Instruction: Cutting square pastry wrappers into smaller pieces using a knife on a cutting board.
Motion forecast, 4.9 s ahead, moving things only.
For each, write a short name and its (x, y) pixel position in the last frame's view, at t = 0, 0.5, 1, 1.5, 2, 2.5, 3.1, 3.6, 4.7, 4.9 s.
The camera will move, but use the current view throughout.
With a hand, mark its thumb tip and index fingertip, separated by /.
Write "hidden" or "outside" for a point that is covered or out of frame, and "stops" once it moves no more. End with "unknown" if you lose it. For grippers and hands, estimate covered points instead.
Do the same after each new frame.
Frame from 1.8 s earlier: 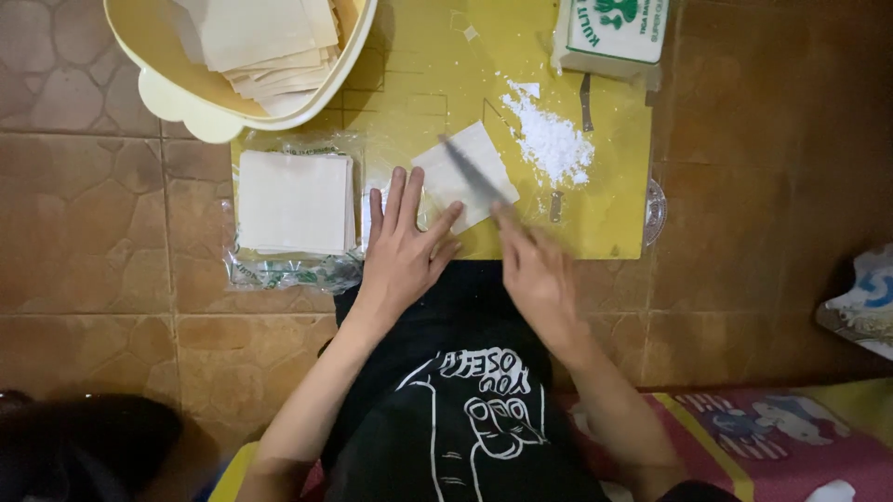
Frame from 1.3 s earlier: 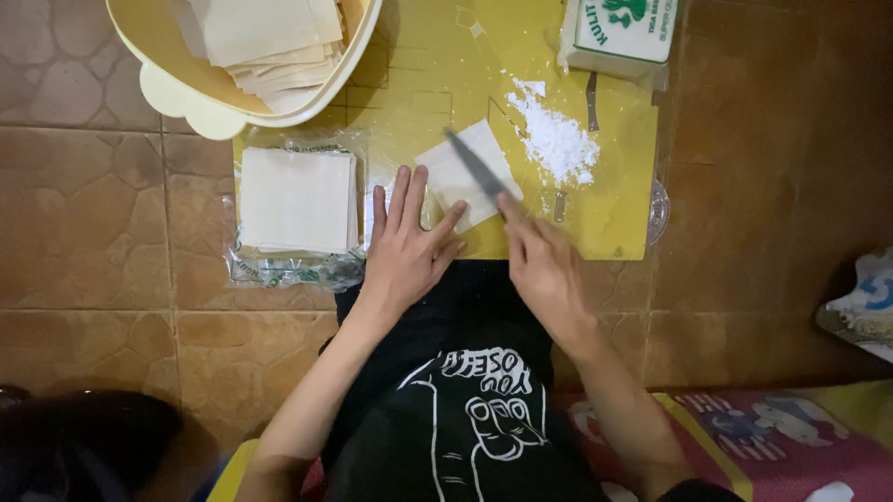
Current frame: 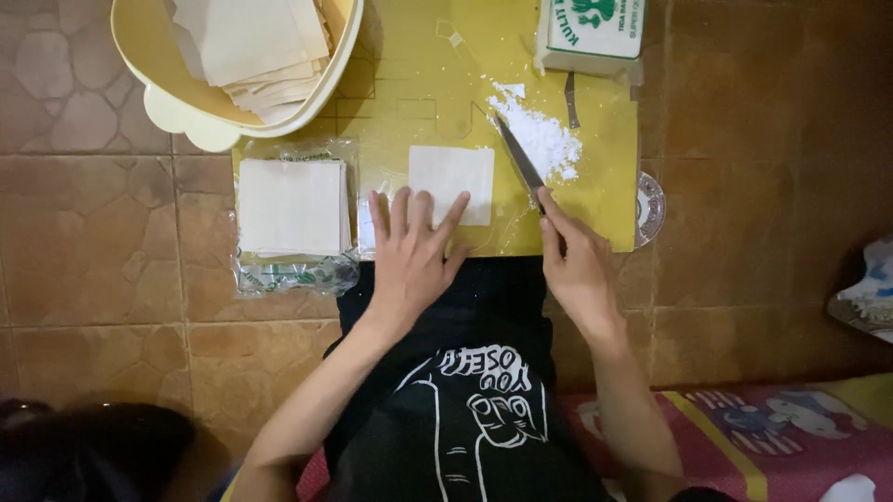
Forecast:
kitchen knife: (533, 183) (476, 216) (498, 190) (500, 188) (499, 184) (504, 180) (511, 198) (515, 201) (529, 187) (495, 222)
right hand: (545, 224)/(540, 191) (495, 252)/(483, 219) (507, 238)/(499, 207) (511, 234)/(502, 201) (512, 229)/(504, 198) (517, 223)/(510, 194) (520, 246)/(511, 214) (523, 242)/(515, 213) (540, 237)/(532, 204) (515, 260)/(503, 226)

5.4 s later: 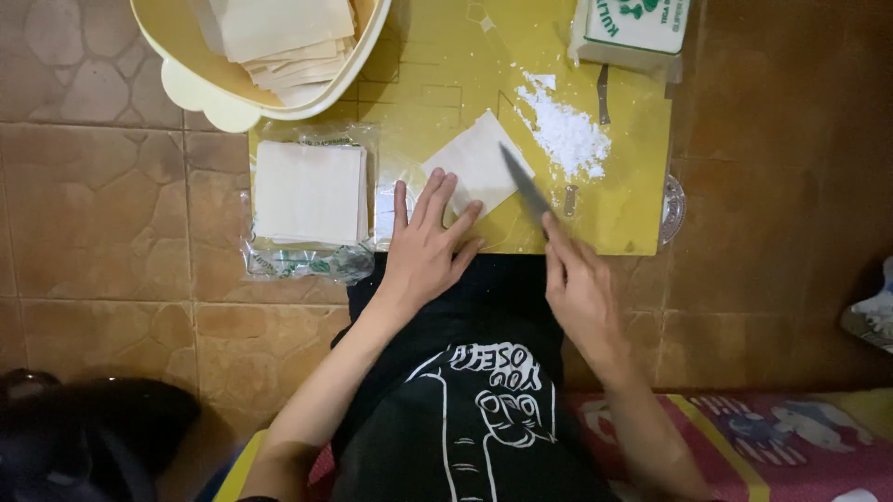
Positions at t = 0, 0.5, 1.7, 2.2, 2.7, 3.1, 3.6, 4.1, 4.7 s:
kitchen knife: (537, 206) (538, 206) (531, 198) (547, 192) (520, 193) (514, 198) (521, 196) (538, 189) (526, 196)
right hand: (549, 256)/(538, 220) (552, 251)/(543, 217) (544, 248)/(535, 214) (555, 237)/(547, 204) (533, 242)/(522, 207) (533, 239)/(520, 205) (540, 237)/(527, 202) (550, 232)/(541, 195) (543, 238)/(535, 203)

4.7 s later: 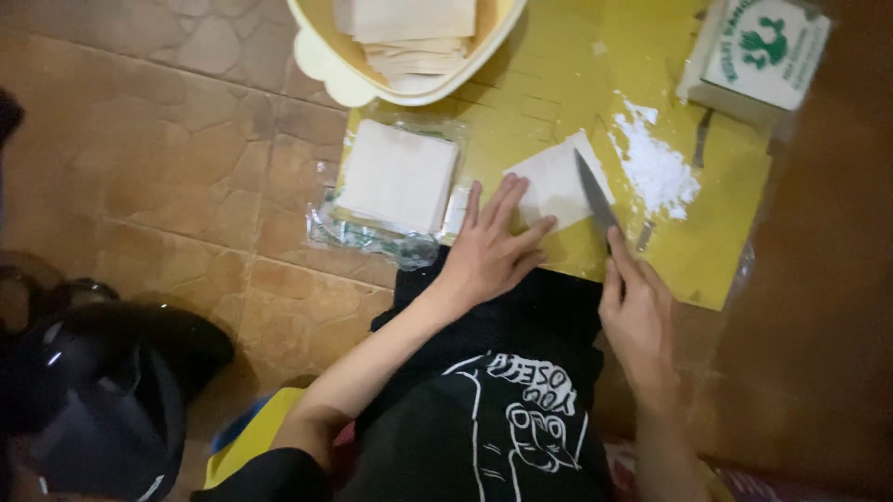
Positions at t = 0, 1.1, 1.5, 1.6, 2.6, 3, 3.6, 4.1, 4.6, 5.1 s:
kitchen knife: (604, 218) (615, 214) (629, 216) (606, 226) (593, 219) (594, 222) (638, 216) (639, 217) (556, 226) (566, 220)
single square pastry wrapper: (558, 183) (558, 183) (541, 187) (542, 189) (542, 189) (542, 189) (538, 214) (533, 194) (549, 186) (566, 188)
left hand: (547, 255)/(552, 221) (548, 252)/(554, 218) (542, 255)/(552, 215) (539, 249)/(545, 209) (539, 246)/(537, 214) (538, 249)/(535, 215) (537, 243)/(539, 238) (497, 204)/(504, 172) (542, 260)/(537, 221) (542, 260)/(539, 218)
right hand: (612, 262)/(611, 226) (618, 261)/(619, 223) (634, 267)/(630, 230) (613, 271)/(609, 236) (601, 266)/(599, 230) (603, 266)/(598, 231) (642, 266)/(643, 228) (638, 267)/(637, 228) (569, 265)/(558, 234) (575, 260)/(568, 228)

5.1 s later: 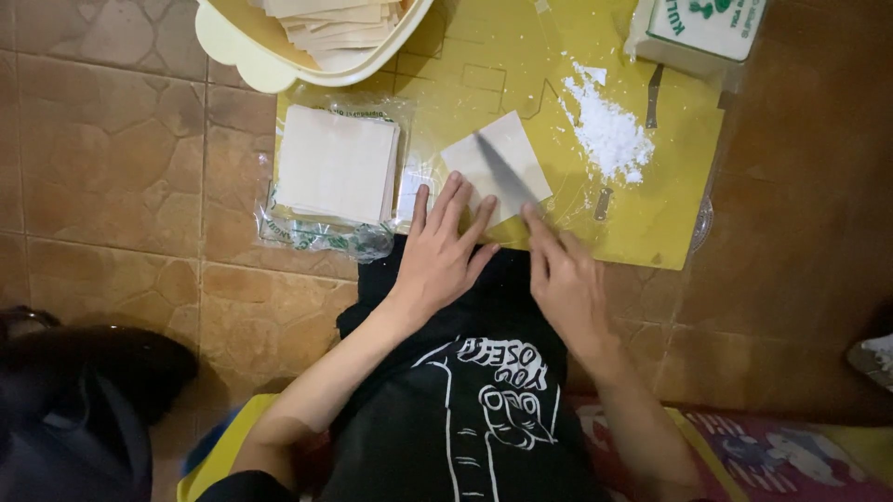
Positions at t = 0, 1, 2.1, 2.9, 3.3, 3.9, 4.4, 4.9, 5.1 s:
kitchen knife: (522, 198) (526, 196) (547, 183) (514, 190) (548, 175) (562, 173) (580, 172) (589, 178) (590, 181)
single square pastry wrapper: (495, 167) (495, 167) (495, 167) (495, 167) (495, 167) (517, 194) (503, 211) (499, 224) (484, 233)
left hand: (501, 242)/(494, 198) (507, 239)/(507, 195) (512, 240)/(507, 192) (512, 242)/(504, 194) (513, 242)/(506, 192) (492, 244)/(501, 223) (485, 229)/(492, 224) (486, 181)/(495, 170) (483, 184)/(488, 168)
right hand: (534, 239)/(525, 206) (538, 245)/(532, 207) (555, 231)/(554, 193) (530, 233)/(520, 198) (557, 226)/(551, 191) (570, 220)/(567, 183) (585, 218)/(582, 185) (586, 225)/(597, 189) (555, 217)/(553, 176)

